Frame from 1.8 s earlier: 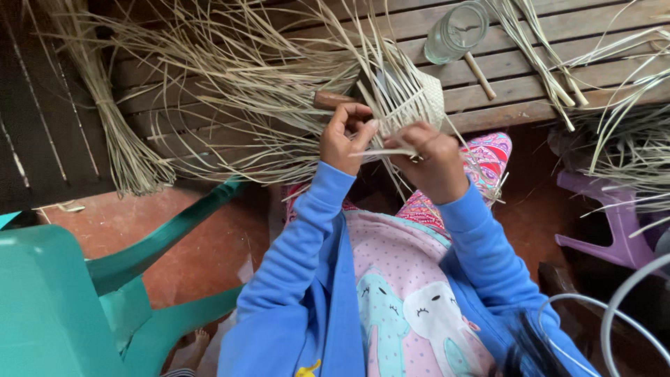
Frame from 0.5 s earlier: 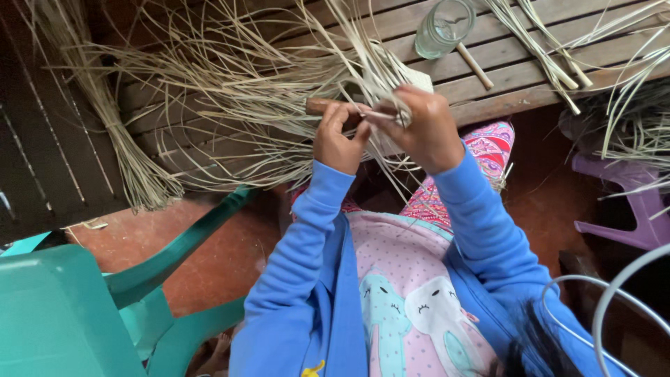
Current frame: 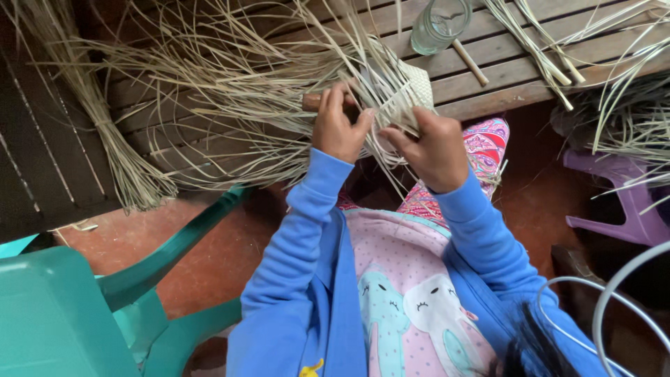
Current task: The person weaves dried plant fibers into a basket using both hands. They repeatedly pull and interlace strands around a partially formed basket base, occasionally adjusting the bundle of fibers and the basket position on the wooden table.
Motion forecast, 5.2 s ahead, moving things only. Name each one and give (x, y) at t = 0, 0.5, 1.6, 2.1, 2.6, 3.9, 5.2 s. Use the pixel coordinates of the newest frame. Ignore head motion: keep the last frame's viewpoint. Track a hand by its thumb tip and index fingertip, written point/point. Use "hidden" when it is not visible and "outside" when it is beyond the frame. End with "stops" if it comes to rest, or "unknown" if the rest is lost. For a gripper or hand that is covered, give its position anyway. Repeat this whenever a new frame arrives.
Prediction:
left hand: (369, 113)/(353, 82) (370, 114)/(362, 93) (374, 111)/(350, 77) (380, 112)/(368, 86) (380, 108)/(374, 96) (383, 107)/(373, 94) (382, 102)/(373, 69)
right hand: (384, 136)/(403, 133) (377, 110)/(392, 110) (391, 126)/(404, 119) (364, 81)/(375, 87) (389, 130)/(398, 120) (377, 101)/(399, 103) (398, 127)/(405, 116)

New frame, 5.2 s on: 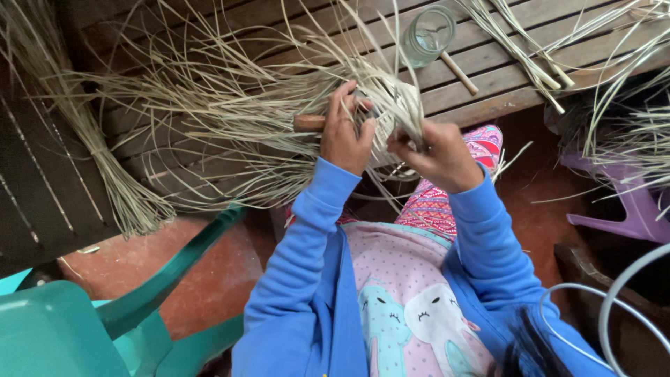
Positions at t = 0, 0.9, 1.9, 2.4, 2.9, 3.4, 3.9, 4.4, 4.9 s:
left hand: (372, 121)/(360, 90) (373, 120)/(355, 80) (377, 118)/(347, 79) (382, 118)/(365, 81) (383, 114)/(371, 80) (381, 112)/(360, 74) (384, 112)/(381, 105) (384, 113)/(379, 102) (381, 109)/(381, 87)
right hand: (388, 147)/(394, 136) (377, 106)/(389, 109) (385, 140)/(394, 133) (391, 111)/(401, 114) (383, 108)/(401, 101) (398, 119)/(410, 113) (393, 128)/(402, 122) (407, 108)/(408, 92) (387, 94)/(400, 91)

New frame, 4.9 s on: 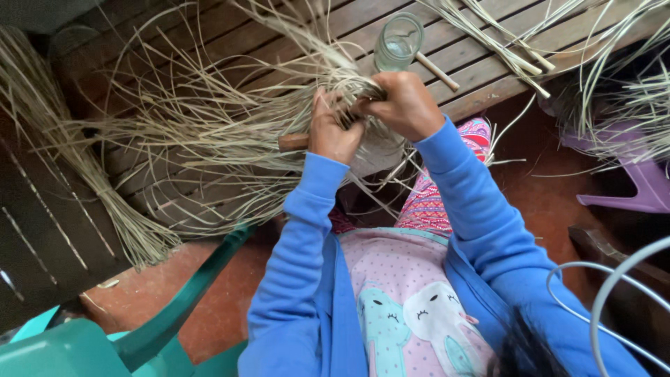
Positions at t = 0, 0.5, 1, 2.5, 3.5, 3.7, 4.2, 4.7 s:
left hand: (358, 121)/(355, 100) (364, 120)/(343, 93) (364, 119)/(355, 103) (367, 114)/(357, 107) (372, 111)/(367, 105) (369, 111)/(357, 100) (369, 109)/(350, 100) (369, 110)/(353, 95)
right hand: (359, 107)/(370, 102) (378, 120)/(389, 114) (360, 99)/(375, 100) (386, 126)/(398, 124) (376, 103)/(386, 96) (386, 121)/(394, 114) (385, 108)/(395, 95) (379, 98)/(389, 97)

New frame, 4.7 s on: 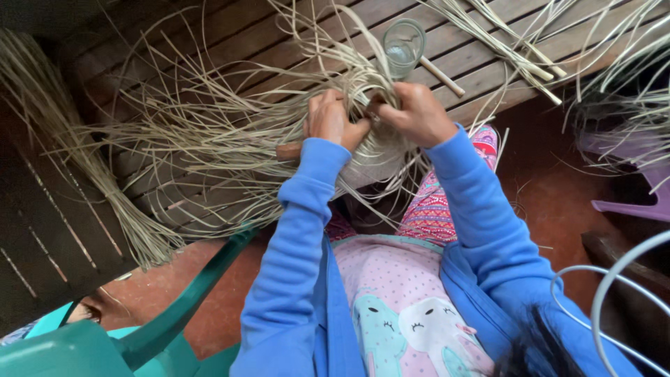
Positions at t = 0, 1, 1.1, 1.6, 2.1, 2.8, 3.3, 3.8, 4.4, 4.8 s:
partially woven straw basket: (367, 142) (366, 146) (367, 147) (367, 154) (363, 151) (363, 151) (365, 146) (366, 149) (352, 150) (348, 147)
left hand: (365, 123)/(350, 106) (369, 119)/(356, 114) (369, 119)/(355, 112) (373, 120)/(359, 109) (245, 62)/(235, 67) (355, 144)/(339, 101) (382, 163)/(379, 125) (344, 159)/(342, 116) (327, 173)/(319, 177) (324, 168)/(326, 172)
right hand: (374, 113)/(384, 112) (377, 131)/(384, 123) (379, 137)/(387, 127) (353, 205)/(377, 138) (397, 223)/(424, 177) (393, 210)/(426, 124) (539, 275)/(538, 234) (411, 128)/(409, 107) (375, 134)/(371, 119) (340, 190)/(371, 115)

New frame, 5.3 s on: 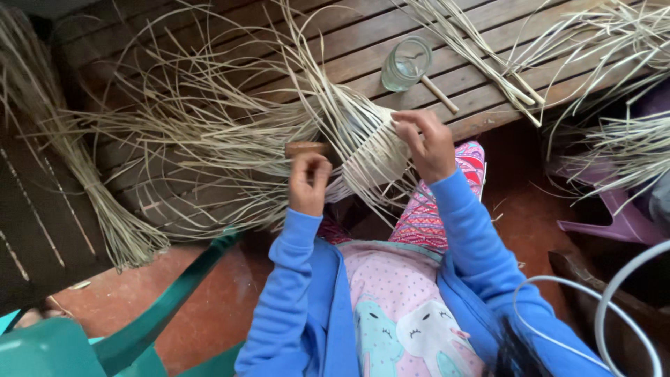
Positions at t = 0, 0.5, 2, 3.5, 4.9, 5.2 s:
left hand: (325, 163)/(322, 160) (380, 141)/(377, 129) (303, 174)/(304, 184) (344, 162)/(341, 159) (340, 162)/(338, 156) (345, 160)/(335, 156)
right hand: (393, 137)/(390, 116) (380, 124)/(392, 119) (372, 160)/(375, 125) (372, 136)/(367, 119) (346, 196)/(349, 196) (350, 197)/(351, 195)

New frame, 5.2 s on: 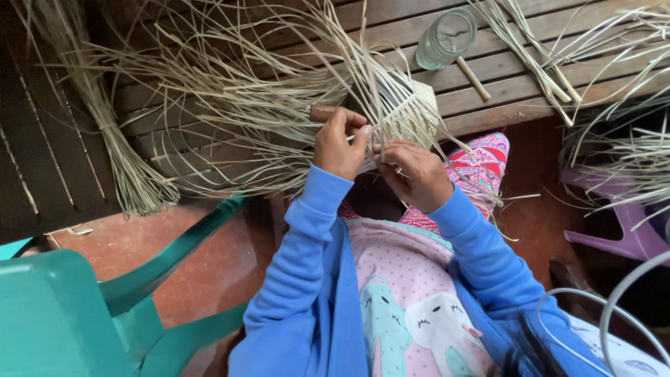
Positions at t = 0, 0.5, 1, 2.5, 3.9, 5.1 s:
left hand: (372, 127)/(362, 122) (355, 127)/(356, 133) (370, 123)/(357, 127) (374, 125)/(371, 117) (378, 124)/(369, 120) (380, 114)/(372, 93)
right hand: (375, 164)/(377, 161) (367, 127)/(374, 123) (378, 141)/(375, 129) (368, 104)/(375, 84) (376, 99)/(390, 91) (389, 134)/(407, 126)

